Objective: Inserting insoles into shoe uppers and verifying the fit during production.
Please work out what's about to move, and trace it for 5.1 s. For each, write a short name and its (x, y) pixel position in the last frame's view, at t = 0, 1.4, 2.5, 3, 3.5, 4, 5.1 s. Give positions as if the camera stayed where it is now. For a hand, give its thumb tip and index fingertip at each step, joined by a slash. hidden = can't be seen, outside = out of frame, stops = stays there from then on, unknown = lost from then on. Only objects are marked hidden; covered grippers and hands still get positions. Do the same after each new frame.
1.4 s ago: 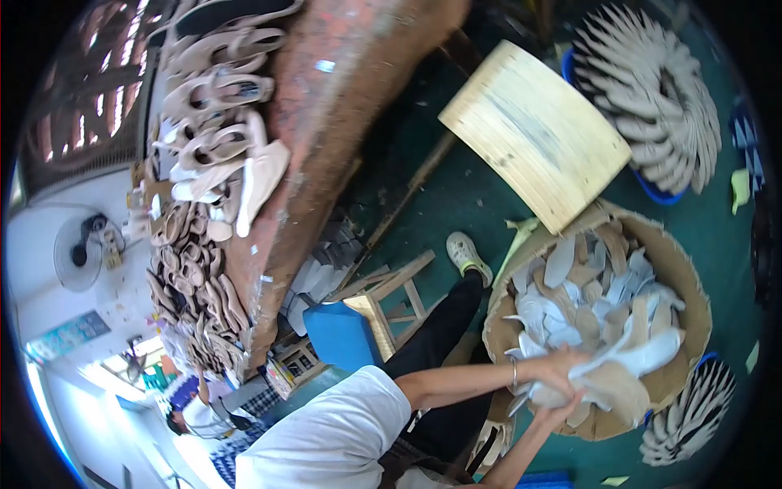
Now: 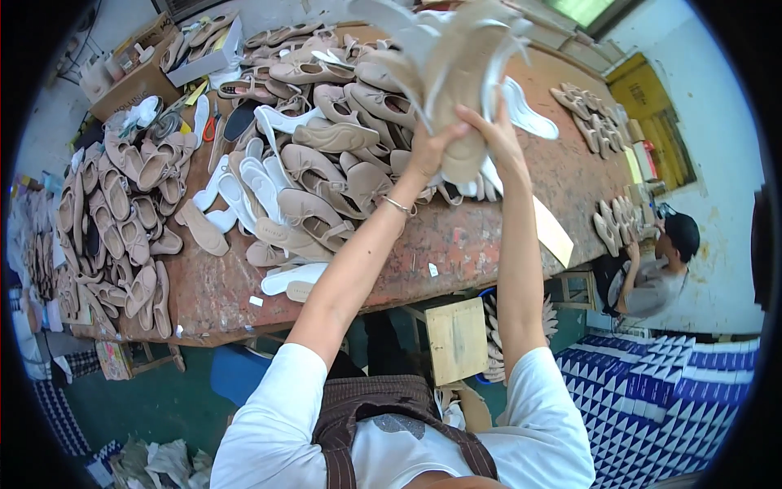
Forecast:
bunch of white and beige insoles: (455, 73) hidden hidden (440, 93) (440, 93) hidden hidden
wooden stool with blue seat: (242, 373) (267, 382) (334, 376) (314, 339) hidden hidden hidden
beige strap shoe with bow: hidden hidden (314, 217) (314, 217) (320, 216) (230, 302) (265, 293)
white and beige insole: (293, 279) (293, 279) (293, 279) (293, 279) (293, 279) (293, 279) (333, 317)
beige insole with white underside: hidden (326, 289) (326, 289) (326, 289) (326, 289) (325, 287) (340, 266)
left hand: (465, 126)/(457, 100) (235, 280)/(215, 269) (228, 296)/(214, 284) (235, 294)/(220, 282) (235, 285)/(219, 275) (237, 312)/(228, 297) (317, 300)/(316, 289)
right hand: (457, 111)/(491, 88) (315, 361)/(299, 366) (367, 365)/(375, 359) (385, 322)/(392, 321) (361, 214)/(357, 205) (290, 317)/(280, 287) (345, 300)/(336, 295)

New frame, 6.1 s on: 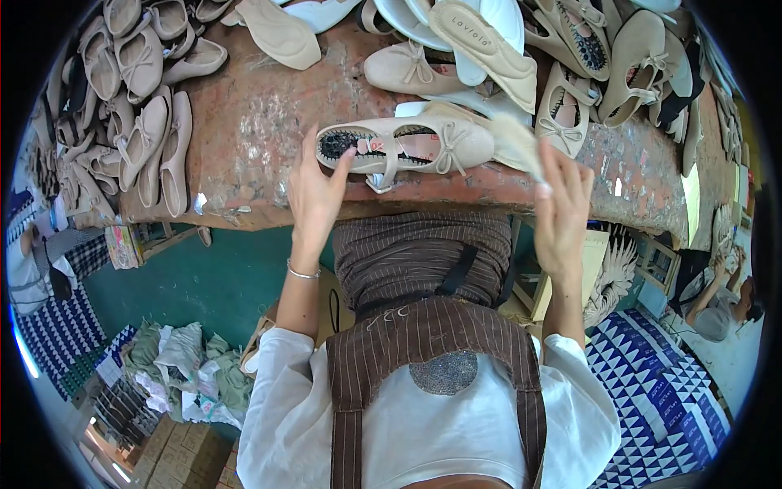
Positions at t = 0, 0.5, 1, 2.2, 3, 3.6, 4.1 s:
beige strap shoe with bow: (403, 147) (396, 158) (389, 160) (395, 188) (387, 150) (392, 144) (383, 142)
white and beige insole: (519, 147) (427, 154) (410, 155) (400, 179) (389, 164) hidden hidden
left hand: (347, 150)/(310, 127) (374, 186)/(325, 153) (356, 170)/(338, 157) (361, 243)/(358, 244) (418, 231)/(416, 204) (419, 233)/(410, 207) (416, 225)/(407, 205)
right hand: (537, 183)/(538, 142) (421, 175)/(406, 163) (393, 176)/(383, 170) (411, 141)/(421, 97) (391, 182)/(384, 142) (394, 172)/(394, 140) (377, 147)/(382, 151)

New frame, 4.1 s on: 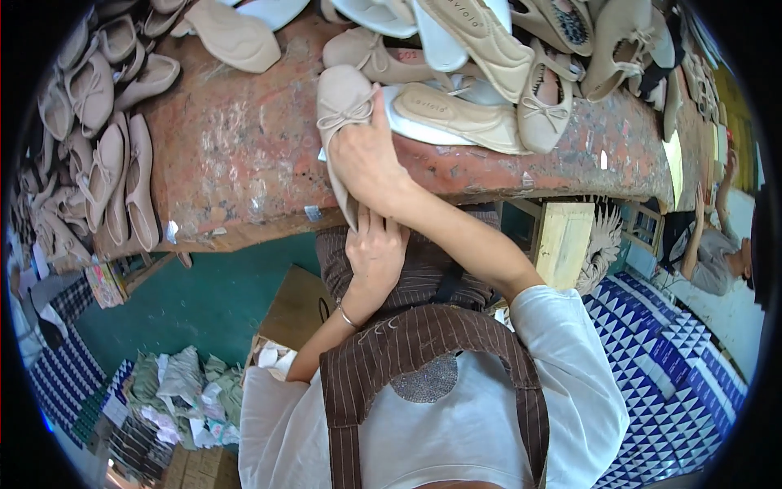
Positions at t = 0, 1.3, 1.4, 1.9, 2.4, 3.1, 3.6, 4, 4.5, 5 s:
beige strap shoe with bow: (351, 141) (175, 184) stops
beige insole with white underside: (457, 117) (512, 90) (577, 130) (585, 214) (494, 173) (388, 164) (394, 168) (393, 171) (441, 178) (436, 161)
white and beige insole: (434, 130) outside outside outside stops
beige strap shoe with bow: (562, 22) (562, 22) (562, 22) (552, 29) (373, 159) (367, 171) (376, 177) (374, 175) (434, 162) (436, 149)
left hand: (398, 222)/(386, 203) (288, 5)/(270, 3) outside (594, 66)/(603, 60) (328, 153)/(316, 115) (337, 196)/(298, 172) (315, 177)/(307, 176) (299, 171)/(301, 172) (442, 248)/(432, 245) (440, 233)/(441, 199)
right hand: (345, 147)/(351, 149) (551, 132)/(553, 123) (596, 147)/(599, 131) (604, 219)/(586, 183) (476, 193)/(464, 163) (368, 186)/(354, 180) (367, 197)/(337, 186) (403, 198)/(385, 184) (455, 162)/(466, 144) (442, 169)/(442, 132)

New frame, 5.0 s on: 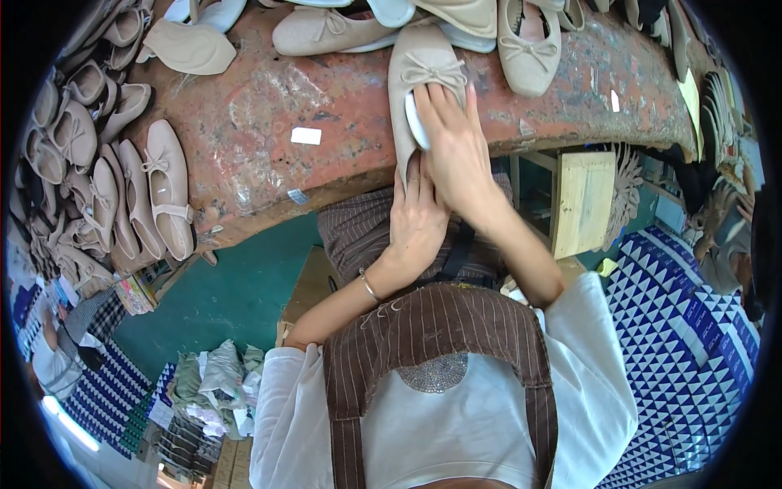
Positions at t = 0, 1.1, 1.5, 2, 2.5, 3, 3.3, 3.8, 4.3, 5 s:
beige strap shoe with bow: (428, 110) (410, 105) (104, 204) (134, 156) stops
beige insole with white underside: (462, 15) (462, 15) (404, 21) (586, 113) (552, 132) (381, 134) (364, 140) (376, 148) (371, 137) (411, 117)
beige strap shoe with bow: hidden hidden hidden outside (355, 146) (331, 151) (321, 152) (325, 159) (335, 150) (408, 112)
left hand: (443, 199)/(437, 162) (423, 203)/(421, 167) (114, 234)/(95, 231) outside (323, 129)/(330, 125) (316, 180)/(270, 158) (319, 182)/(278, 161) (286, 162)/(284, 163) (273, 160)/(279, 170) (424, 204)/(422, 168)
right hand: (429, 130)/(421, 90) (421, 135)/(400, 128) (442, 35)/outside (613, 83)/(594, 61) (596, 107)/(534, 90) (366, 163)/(345, 152) (339, 170)/(324, 165) (350, 176)/(321, 166) (383, 165)/(357, 158) (404, 143)/(399, 115)

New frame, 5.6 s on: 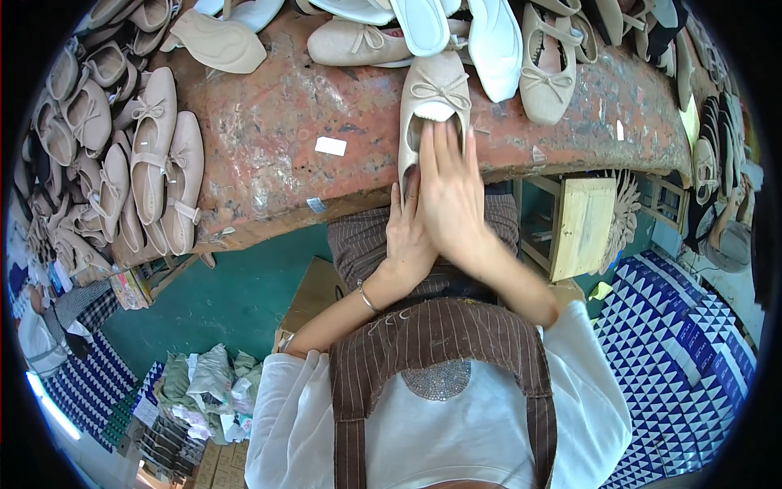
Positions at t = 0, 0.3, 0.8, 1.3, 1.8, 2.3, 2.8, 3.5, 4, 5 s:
beige strap shoe with bow: (434, 128) (444, 122) (100, 147) (100, 164) stops
white and beige insole: (495, 46) (495, 46) (476, 9) (601, 153) (603, 160) (499, 158) (425, 155) (418, 160) (414, 153) (463, 120)
beige strap shoe with bow: outside outside outside outside (490, 100) (392, 152) (393, 153) (396, 159) (395, 152) (459, 118)
left hand: (441, 218)/(436, 180) (443, 210)/(439, 184) (127, 232)/(109, 212) (556, 11)/outside (441, 119)/(432, 106) (336, 165)/(303, 144) (358, 170)/(311, 139) (325, 144)/(322, 145) (311, 138)/(313, 138) (452, 208)/(451, 177)
right hand: (430, 168)/(432, 126) (442, 126)/(443, 125) (495, 29)/(528, 13) (616, 152)/(601, 120) (639, 164)/(606, 121) (490, 181)/(472, 149) (405, 177)/(397, 165) (382, 178)/(369, 160) (411, 189)/(394, 169) (470, 145)/(472, 115)

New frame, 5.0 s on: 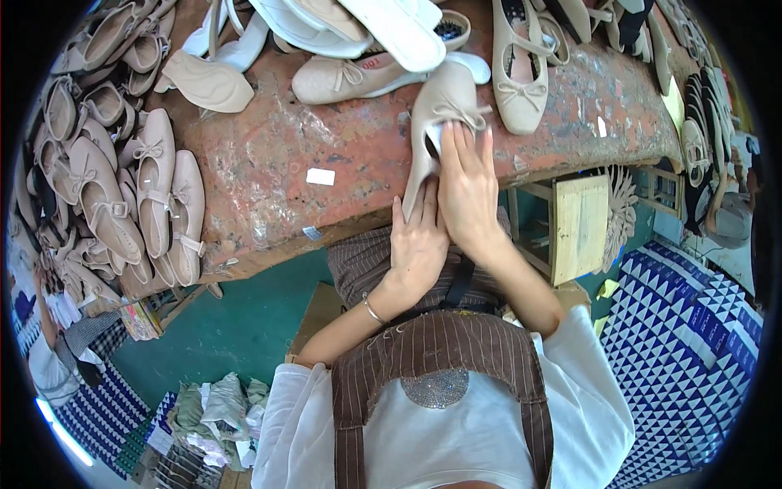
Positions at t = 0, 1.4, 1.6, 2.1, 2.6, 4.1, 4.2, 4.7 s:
white and beige insole: (440, 137) hidden hidden hidden hidden (275, 174) stops
beige strap shoe with bow: (440, 134) (257, 166) (86, 183) (279, 151) stops
white and beige insole: (397, 31) (397, 31) outside (577, 188) (576, 193) (418, 179) stops
beige strap shoe with bow: outside outside outside outside (450, 166) (394, 181) stops
left hand: (441, 223)/(436, 193) (218, 278)/(222, 264) (99, 238)/(88, 233) outside (384, 160)/(376, 161) (351, 195)/(330, 187) (351, 191)/(335, 189) (333, 180)/(334, 187)
right hand: (449, 160)/(447, 132) (490, 52)/(454, 13) (413, 41)/(379, 28) (605, 140)/(586, 122) (593, 158)/(554, 148) (394, 200)/(379, 192) (394, 203)/(378, 194) (424, 210)/(395, 193)

